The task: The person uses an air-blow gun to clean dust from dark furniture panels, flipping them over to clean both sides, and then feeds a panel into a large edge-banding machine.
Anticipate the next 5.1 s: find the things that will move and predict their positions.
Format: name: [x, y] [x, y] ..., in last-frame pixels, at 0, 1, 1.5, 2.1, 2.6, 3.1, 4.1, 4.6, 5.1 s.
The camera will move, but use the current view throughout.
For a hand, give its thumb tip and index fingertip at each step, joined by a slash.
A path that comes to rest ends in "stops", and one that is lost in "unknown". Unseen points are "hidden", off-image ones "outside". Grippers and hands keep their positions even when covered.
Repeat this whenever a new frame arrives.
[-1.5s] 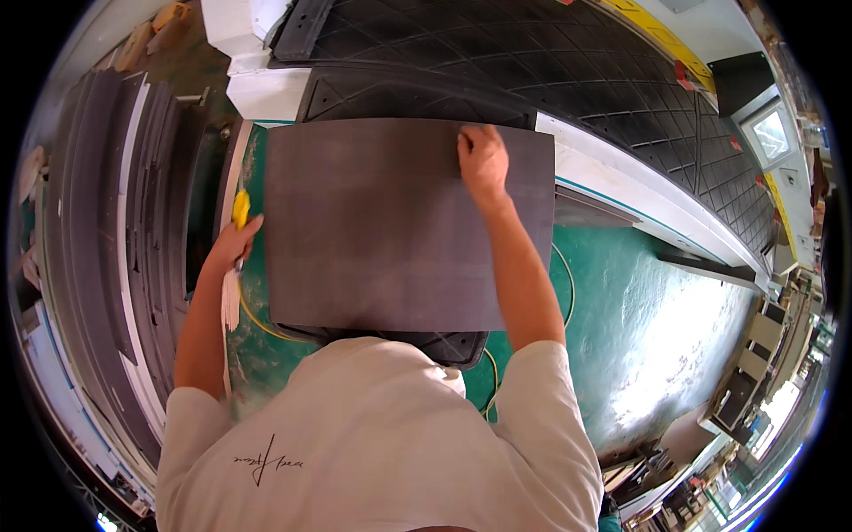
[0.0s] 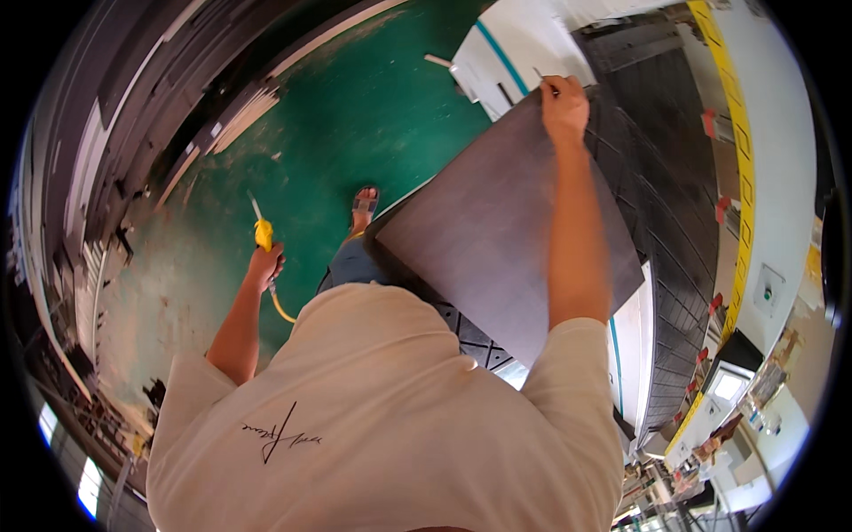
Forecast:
yellow air-blow gun: [264, 237] [329, 193] [326, 183] [322, 194] [325, 184] [337, 178] [339, 173] [226, 138] [253, 151]
small metal scraper blade: [547, 82] [500, 192] [646, 279] [653, 278] [585, 328] [523, 356] [491, 319] [427, 258] [371, 278]
left hand: [281, 247]/[280, 251] [353, 212]/[337, 221] [357, 201]/[338, 202] [351, 202]/[335, 212] [355, 198]/[336, 206] [366, 194]/[345, 196] [348, 207]/[346, 202] [218, 150]/[221, 133] [253, 164]/[249, 143]
right hand: [544, 84]/[545, 82] [502, 198]/[505, 197] [644, 282]/[645, 279] [653, 273]/[653, 271] [585, 330]/[586, 325] [522, 359]/[527, 356] [487, 318]/[492, 317] [420, 257]/[427, 256] [378, 280]/[379, 276]

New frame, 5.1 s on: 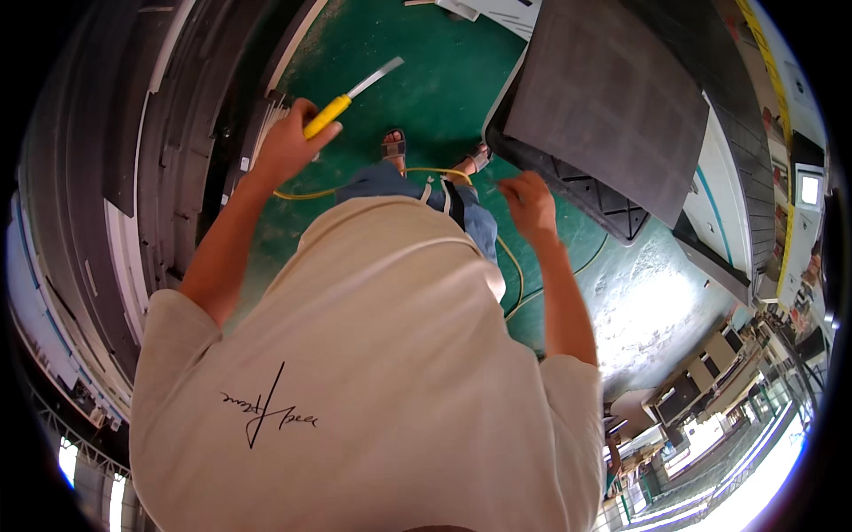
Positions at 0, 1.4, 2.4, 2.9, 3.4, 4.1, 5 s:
dark brown furniture panel: [610, 109] [610, 109] [610, 109] [610, 109] [622, 103] [694, 174] [646, 73]
yellow air-blow gun: [328, 116] [652, 125] [592, 76] [619, 132] [647, 277] [675, 301] [702, 256]
small metal scraper blade: [503, 189] [792, 172] hidden hidden hidden hidden hidden
left hand: [336, 126]/[316, 114] [656, 147]/[625, 142] [616, 127]/[609, 113] [605, 131]/[598, 134] [622, 151]/[631, 126] [695, 237]/[712, 227] [711, 70]/[699, 46]
right hand: [511, 187]/[510, 183] [795, 166]/[795, 165] [590, 90]/[560, 86] [624, 145]/[603, 133] [649, 286]/[643, 279] [674, 313]/[667, 294] [700, 267]/[696, 260]

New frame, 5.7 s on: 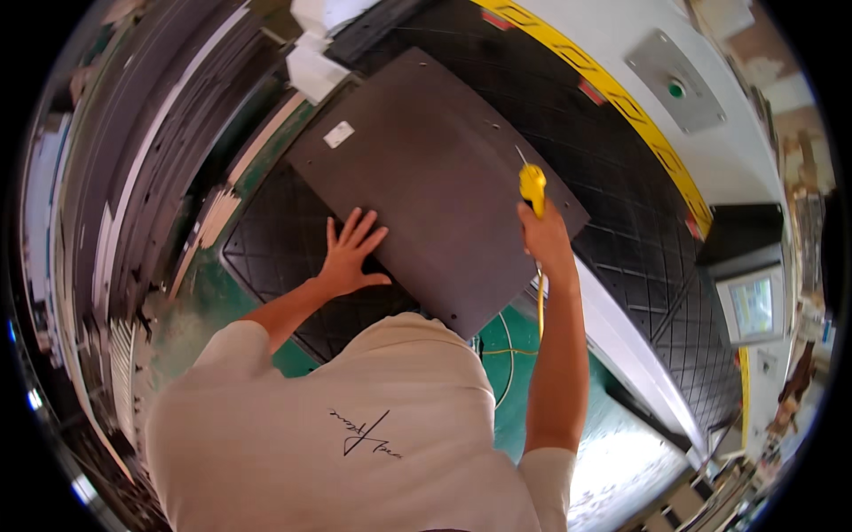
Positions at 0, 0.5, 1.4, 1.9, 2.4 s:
dark brown furniture panel: [433, 186] [442, 167] [496, 130] [502, 108] [504, 100]
yellow air-blow gun: [532, 188] [376, 176] [545, 335] [547, 296] [658, 180]
left hand: [387, 276]/[382, 228] [421, 270]/[412, 212] [480, 196]/[471, 146] [495, 161]/[487, 116] [495, 163]/[484, 114]
right hand: [523, 205]/[532, 206] [385, 202]/[400, 192] [531, 356]/[528, 338] [550, 325]/[530, 293] [610, 208]/[634, 171]

